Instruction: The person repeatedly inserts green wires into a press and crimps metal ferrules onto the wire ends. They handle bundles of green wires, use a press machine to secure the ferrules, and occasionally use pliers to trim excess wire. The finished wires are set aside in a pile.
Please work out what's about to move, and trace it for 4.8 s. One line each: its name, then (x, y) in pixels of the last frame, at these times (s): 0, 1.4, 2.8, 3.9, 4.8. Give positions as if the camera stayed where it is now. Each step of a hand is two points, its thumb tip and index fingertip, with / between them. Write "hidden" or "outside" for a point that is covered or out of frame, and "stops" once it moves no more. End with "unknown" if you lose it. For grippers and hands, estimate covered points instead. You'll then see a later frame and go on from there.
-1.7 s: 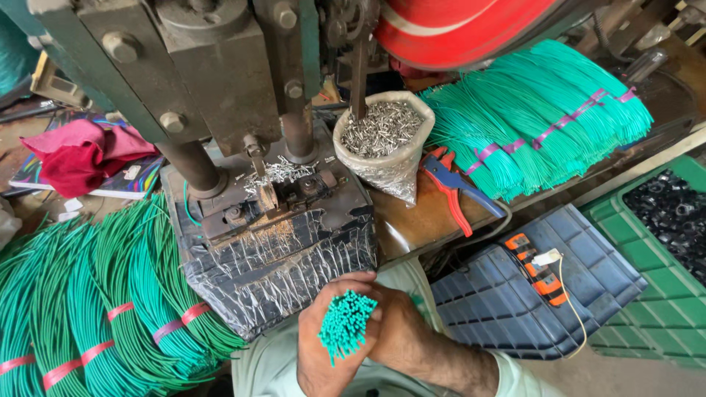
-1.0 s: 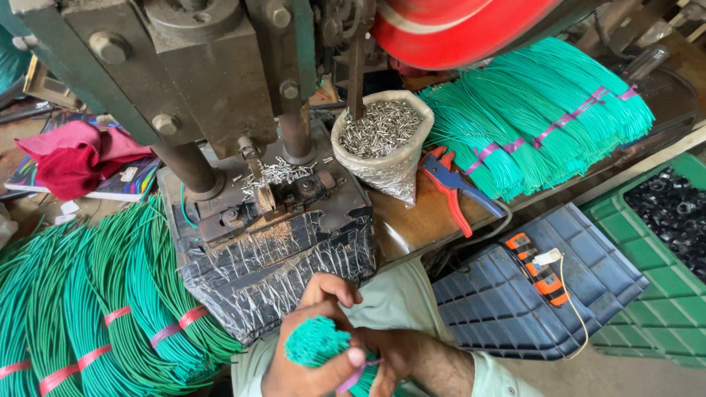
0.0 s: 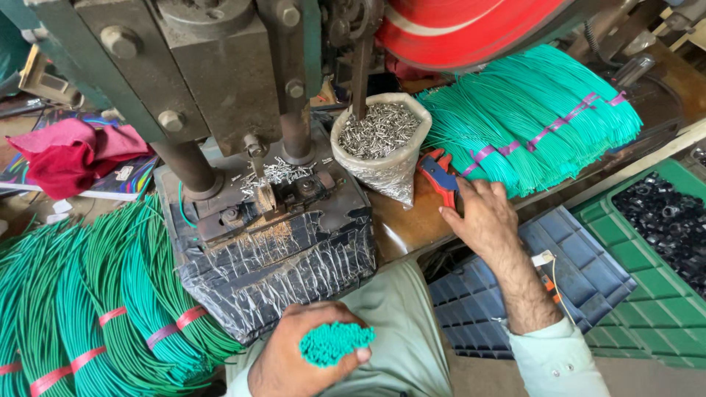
bundle of green wires with purple tie: (335, 344) (350, 314) (354, 307) (331, 327) outside
red and blue wire stripper pliers: (446, 183) (327, 293) (340, 274) (447, 162) (429, 168)
left hand: (365, 352)/(360, 331) (380, 318)/(376, 290) (384, 318)/(385, 290) (368, 339)/(354, 324) outside
right hand: (442, 212)/(461, 178) (386, 311)/(346, 290) (392, 298)/(358, 284) (444, 202)/(438, 184) outside/(256, 387)

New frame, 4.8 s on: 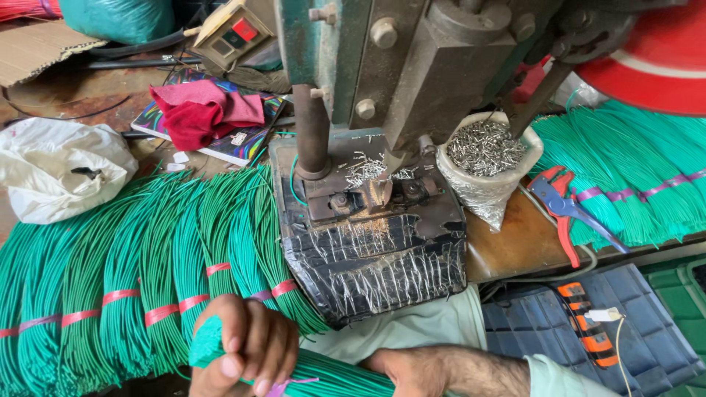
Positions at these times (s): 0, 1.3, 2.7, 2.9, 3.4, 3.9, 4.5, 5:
bundle of green wires with purple tie: (303, 373) (278, 269) (313, 222) (312, 226) (313, 227) (308, 228) (319, 223) (320, 221)
handful of small metal ferrules: hidden hidden hidden hidden hidden hidden (456, 213) (413, 228)
left hand: (229, 364)/(230, 344) (359, 249)/(344, 191) (364, 189)/(372, 184) (371, 205)/(365, 204) (367, 204)/(371, 198) (364, 199)/(367, 194) (367, 195)/(369, 196) (369, 195)/(368, 187)
right hand: outside/(334, 370) (347, 253)/(356, 194) (520, 139)/(524, 129) (512, 140)/(511, 135) (483, 161)/(479, 137) (498, 136)/(501, 130) (455, 207)/(444, 203) (430, 248)/(419, 236)

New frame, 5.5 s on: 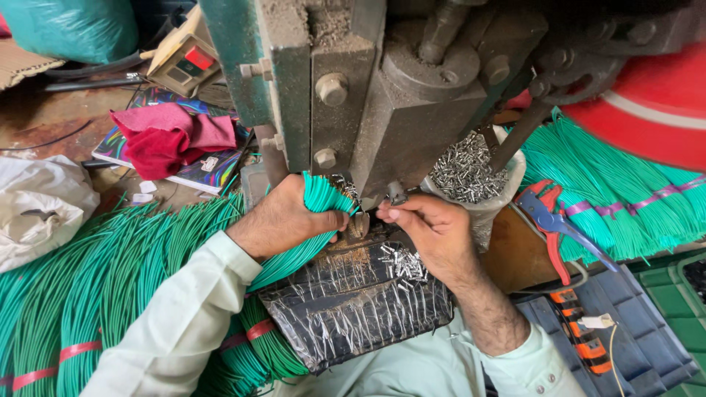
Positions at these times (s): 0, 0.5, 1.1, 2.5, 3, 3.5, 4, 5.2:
right hand: (396, 216)/(391, 211) (376, 216)/(372, 210) (389, 239)/(388, 232) (376, 213)/(373, 209) (385, 235)/(384, 227) (406, 215)/(397, 210) (374, 213)/(371, 208) (388, 214)/(378, 210)

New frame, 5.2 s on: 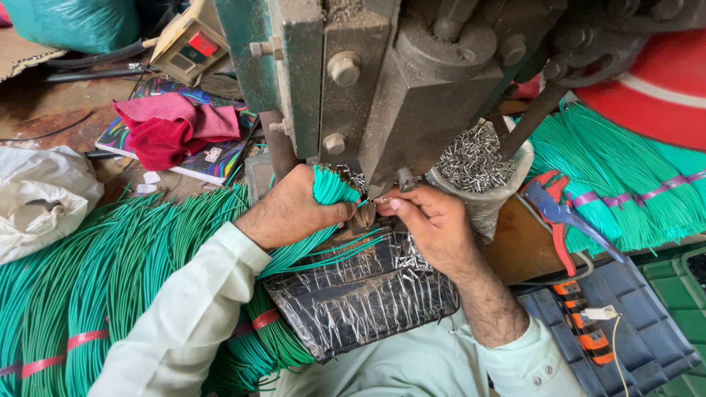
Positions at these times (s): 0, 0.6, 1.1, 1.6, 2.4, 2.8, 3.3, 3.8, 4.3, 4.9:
left hand: (350, 214)/(353, 205) (348, 214)/(352, 204) (352, 215)/(356, 205) (354, 216)/(351, 214) (350, 215)/(351, 211) (354, 230)/(362, 221) (351, 219)/(350, 215) (347, 214)/(352, 205) stops
right hand: (395, 204)/(385, 200) (382, 206)/(378, 200) (410, 235)/(414, 234) (383, 203)/(380, 199) (382, 205)/(382, 204) (421, 239)/(424, 233) (393, 202)/(387, 194) (382, 205)/(381, 203) (416, 230)/(410, 222) (407, 204)/(398, 199)

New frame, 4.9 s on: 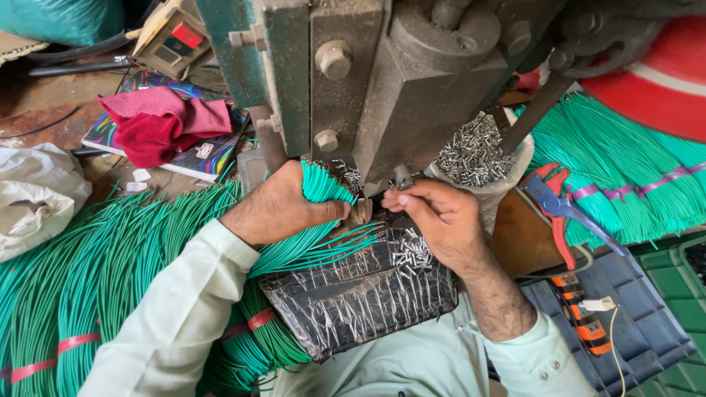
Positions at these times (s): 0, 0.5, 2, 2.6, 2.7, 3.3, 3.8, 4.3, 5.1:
right hand: (404, 200)/(396, 195) (379, 200)/(377, 198) (380, 201)/(378, 198) (407, 218)/(401, 208) (419, 236)/(413, 223) (383, 200)/(379, 197) (379, 204)/(380, 202) (406, 249)/(405, 239) (379, 203)/(378, 200)

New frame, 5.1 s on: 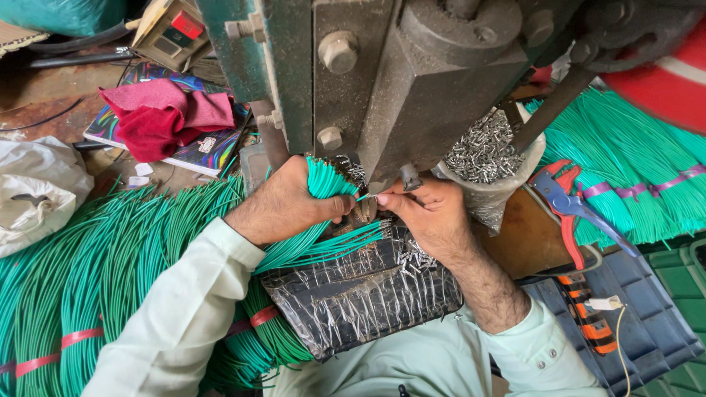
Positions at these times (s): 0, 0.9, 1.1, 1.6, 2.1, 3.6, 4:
right hand: (384, 200)/(383, 197) (408, 223)/(403, 214) (410, 195)/(405, 195) (384, 199)/(383, 197) (419, 221)/(415, 210) (417, 232)/(411, 224) (422, 225)/(419, 219)

